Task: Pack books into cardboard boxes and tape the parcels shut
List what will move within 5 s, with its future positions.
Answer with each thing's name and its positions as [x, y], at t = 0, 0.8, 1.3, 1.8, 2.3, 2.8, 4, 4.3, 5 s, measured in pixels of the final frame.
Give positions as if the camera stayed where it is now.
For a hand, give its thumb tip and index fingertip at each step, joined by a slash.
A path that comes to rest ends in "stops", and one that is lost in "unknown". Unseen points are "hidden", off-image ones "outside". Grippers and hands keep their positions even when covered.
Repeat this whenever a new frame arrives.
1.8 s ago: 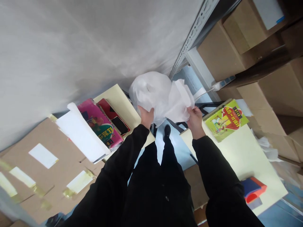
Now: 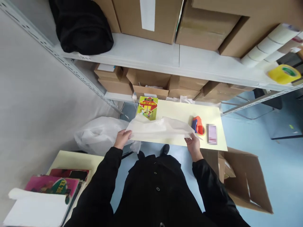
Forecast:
white foam wrapping sheet: [160, 129] [165, 133] [164, 134] [165, 133] [165, 132] [163, 131] [156, 131] stops
left hand: [131, 132]/[131, 131] [140, 128]/[139, 134] [141, 128]/[139, 130] [141, 122]/[141, 123] [154, 142]/[156, 131] [148, 146]/[150, 133] unknown

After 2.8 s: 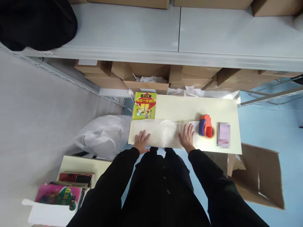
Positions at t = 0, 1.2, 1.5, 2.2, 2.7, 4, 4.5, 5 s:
white foam wrapping sheet: [164, 133] [156, 134] [156, 134] [156, 134] [156, 134] [157, 132] [152, 129] [152, 131]
green picture book: [145, 106] [144, 105] [144, 105] [146, 101] [164, 104] [179, 128] stops
right hand: [179, 134]/[184, 125] [153, 115]/[154, 110] [150, 114]/[150, 112] [154, 111]/[157, 103] [173, 114]/[173, 108] [188, 133]/[188, 129] unknown

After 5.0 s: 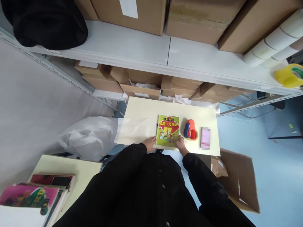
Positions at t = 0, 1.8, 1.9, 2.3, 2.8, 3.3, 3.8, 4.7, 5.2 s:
white foam wrapping sheet: [142, 131] [153, 132] [153, 133] [155, 131] [159, 129] [154, 126] [145, 125] [144, 128] [143, 129]
green picture book: [168, 131] [156, 131] [155, 131] [158, 131] [164, 130] [157, 126] [146, 123] [145, 125] [144, 125]
right hand: [172, 139]/[174, 136] [165, 140]/[167, 133] [164, 139]/[167, 133] [167, 138]/[168, 138] [170, 139]/[172, 138] [154, 134]/[158, 133] [141, 134]/[145, 132] [151, 135]/[153, 131] [153, 138]/[155, 133]

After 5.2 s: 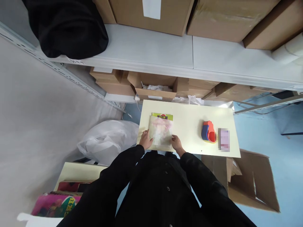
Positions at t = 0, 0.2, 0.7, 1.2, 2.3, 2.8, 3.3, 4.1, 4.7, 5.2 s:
white foam wrapping sheet: [160, 132] [161, 132] [160, 131] [160, 132] [151, 114] stops
green picture book: [161, 129] [161, 129] [161, 128] [160, 129] [152, 111] stops
left hand: [152, 139]/[150, 131] [154, 142]/[153, 135] [151, 136]/[149, 133] [151, 138]/[150, 136] [142, 123]/[147, 124] unknown
right hand: [170, 141]/[171, 136] [171, 142]/[172, 137] [168, 140]/[168, 138] [168, 141]/[168, 138] [159, 121]/[159, 119] [169, 128]/[170, 124] [179, 142]/[178, 140] [179, 138]/[178, 137] [148, 160]/[146, 156] [123, 217]/[123, 212]

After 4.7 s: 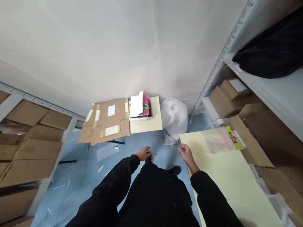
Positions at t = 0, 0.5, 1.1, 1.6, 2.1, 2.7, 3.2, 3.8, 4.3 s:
cardboard box with white labels: [110, 120] [110, 120] [110, 120] [91, 118] [73, 121] [72, 127] [113, 113] [221, 173] [234, 188]
left hand: [152, 154]/[152, 148] [112, 140]/[111, 142] [94, 141]/[95, 141] [60, 126]/[58, 129] [11, 131]/[12, 132] outside [78, 99]/[76, 92] [184, 141]/[194, 128] [231, 161]/[239, 150]
right hand: [180, 148]/[180, 145] [142, 139]/[142, 138] [125, 137]/[126, 137] [118, 124]/[121, 122] [109, 111]/[109, 105] [97, 109]/[95, 107] [138, 125]/[138, 124] outside outside

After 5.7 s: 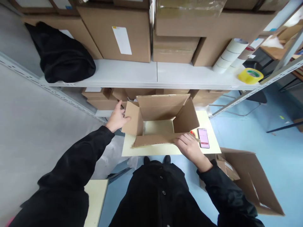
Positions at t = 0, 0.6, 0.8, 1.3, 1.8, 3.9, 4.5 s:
orange and blue tape dispenser: [194, 134] [194, 134] [194, 134] [194, 134] [194, 134] hidden [164, 111]
left hand: [132, 118]/[121, 100] [137, 138]/[140, 119] [143, 145]/[144, 125] [138, 127]/[132, 115] [139, 126]/[129, 113] [144, 129]/[140, 114] [140, 123]/[136, 112]
right hand: [174, 145]/[172, 142] [187, 138]/[185, 119] [189, 136]/[183, 120] [186, 123]/[186, 113] [186, 105]/[190, 91] unknown

